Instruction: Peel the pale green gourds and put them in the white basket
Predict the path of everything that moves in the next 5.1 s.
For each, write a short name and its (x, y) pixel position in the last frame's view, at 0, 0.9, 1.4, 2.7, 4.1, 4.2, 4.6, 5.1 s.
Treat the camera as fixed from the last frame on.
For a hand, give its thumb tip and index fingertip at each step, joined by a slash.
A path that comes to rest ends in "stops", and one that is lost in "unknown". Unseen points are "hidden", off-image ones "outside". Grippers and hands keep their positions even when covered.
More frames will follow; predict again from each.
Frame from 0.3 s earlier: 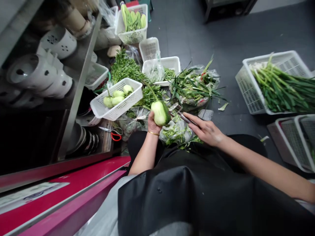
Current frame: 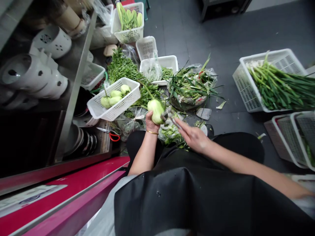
metal vegetable peeler: (171, 117) (164, 98) (169, 111) (166, 106) (171, 112) (182, 135) (169, 119) (170, 118)
left hand: (152, 110)/(155, 103) (150, 109)/(152, 100) (151, 109)/(150, 101) (154, 110)/(157, 102) (157, 110)/(159, 103) (154, 109)/(156, 104) (151, 108)/(151, 105) (145, 108)/(150, 102)
right hand: (182, 130)/(175, 119) (170, 108)/(163, 97) (180, 120)/(173, 109) (174, 119)/(168, 107) (182, 124)/(175, 113) (187, 138)/(180, 128) (178, 131)/(173, 121) (178, 131)/(172, 122)

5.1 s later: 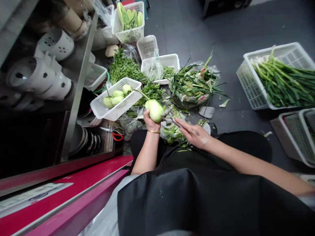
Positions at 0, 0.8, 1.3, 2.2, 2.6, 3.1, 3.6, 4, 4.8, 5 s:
pale green peeled gourd with stem: (155, 110) (150, 111) (159, 111) (164, 114) (166, 116) (179, 123) (181, 130) (177, 121) (168, 116) (165, 115)
metal vegetable peeler: (172, 118) (175, 128) (168, 112) (178, 120) (175, 109) (193, 115) (207, 158) (190, 116) (187, 111) (184, 130)
left hand: (146, 109)/(151, 102) (142, 109)/(149, 103) (154, 112)/(153, 103) (161, 113)/(163, 104) (163, 118)/(164, 107) (174, 121)/(177, 110) (176, 127)/(183, 121) (173, 120)/(175, 111) (163, 114)/(164, 105) (160, 113)/(160, 105)
right hand: (181, 131)/(174, 122) (184, 136)/(177, 128) (180, 125)/(173, 113) (188, 131)/(180, 119) (188, 122)/(180, 109) (200, 125)/(193, 112) (230, 164)/(215, 149) (201, 132)/(193, 118) (198, 121)/(190, 109) (193, 139)/(185, 128)

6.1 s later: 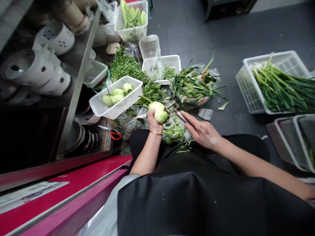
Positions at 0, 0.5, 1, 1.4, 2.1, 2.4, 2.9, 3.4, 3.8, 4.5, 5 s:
pale green peeled gourd with stem: (158, 112) (160, 112) (158, 113) (155, 110) (163, 117) (160, 116) (162, 116) (157, 114) (153, 110) (114, 102) (116, 104)
metal vegetable peeler: (177, 112) (170, 109) (172, 120) (195, 125) (192, 122) (190, 146) (186, 137) (178, 132) (189, 132) (201, 108) (208, 112)
clear plastic bag with peelings: (175, 130) (175, 130) (175, 130) (175, 130) (175, 130) (175, 130) (175, 130) (175, 130) (175, 130) (175, 130) (178, 121)
left hand: (153, 109)/(156, 105) (153, 108)/(155, 105) (151, 109)/(155, 107) (144, 109)/(157, 104) (156, 114)/(167, 107) (153, 114)/(164, 105) (156, 113)/(163, 106) (149, 110)/(158, 105) (142, 104)/(150, 101) (117, 92)/(115, 90) (188, 129)/(183, 126)
right hand: (187, 127)/(182, 114) (179, 121)/(174, 109) (184, 133)/(178, 122) (203, 137)/(198, 125) (203, 132)/(193, 120) (200, 146)/(190, 137) (196, 145)/(187, 134) (188, 138)/(180, 127) (196, 137)/(189, 127) (208, 115)/(204, 108) (216, 119)/(211, 113)

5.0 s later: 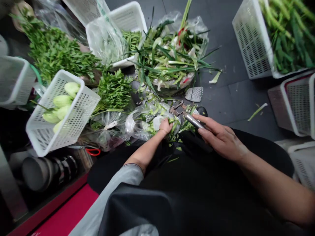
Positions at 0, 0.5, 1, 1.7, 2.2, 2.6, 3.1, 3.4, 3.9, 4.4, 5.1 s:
metal vegetable peeler: (187, 116) (187, 120) (181, 122) (184, 124) (181, 124) (175, 126) (172, 125) (171, 124) (172, 125) (174, 124) (145, 129)
white foam net sleeve: hidden hidden hidden hidden hidden (151, 129) (151, 129) (151, 129) (151, 129) (156, 129) outside
clear plastic bag with peelings: (155, 123) (154, 125) (151, 122) (151, 125) (155, 123) (154, 124) (154, 124) (152, 123) (150, 123) (152, 124) (146, 143)
left hand: (173, 124)/(168, 119) (167, 133)/(166, 137) (144, 117)/(141, 115) (156, 131)/(157, 127) (148, 121)/(145, 121) unknown
right hand: (200, 129)/(193, 115) (204, 135)/(195, 119) (196, 134)/(187, 118) (199, 137)/(189, 123) (197, 136)/(187, 123) (186, 136)/(180, 125) (184, 136)/(178, 124) (182, 135)/(176, 123) (183, 137)/(177, 125) (186, 135)/(180, 123) (143, 130)/(137, 129)

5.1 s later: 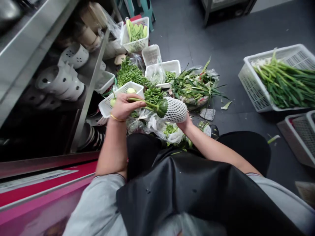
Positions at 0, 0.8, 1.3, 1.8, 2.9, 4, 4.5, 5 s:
metal vegetable peeler: (177, 109) (154, 101) (174, 115) hidden (156, 106) (151, 107) (162, 104) (170, 127)
dark green gourd with stem: (171, 109) (135, 106) (134, 108) (149, 109) (141, 110) (143, 114) (152, 111) (146, 112)
white foam net sleeve: (175, 110) (140, 108) (162, 122) (161, 126) stops
left hand: (139, 101)/(138, 98) (134, 103)/(142, 101) (130, 101)/(135, 103) (144, 102)/(151, 104) (140, 102)/(145, 103) (141, 105)/(148, 105) (149, 106)/(160, 106) (146, 106)/(152, 107)
right hand: (178, 106)/(173, 108) (154, 112)/(157, 104) (171, 122)/(172, 122) unknown

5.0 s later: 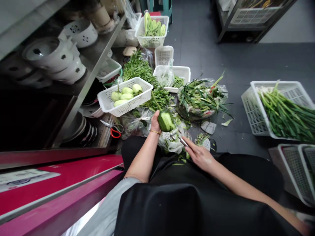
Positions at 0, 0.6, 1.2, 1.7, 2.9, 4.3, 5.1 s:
metal vegetable peeler: (181, 139) (193, 132) (175, 118) (173, 127) hidden (187, 119) (190, 140)
right hand: (186, 143)/(182, 131) (197, 141)/(190, 131) (184, 132)/(180, 120) (181, 140)/(178, 129) unknown

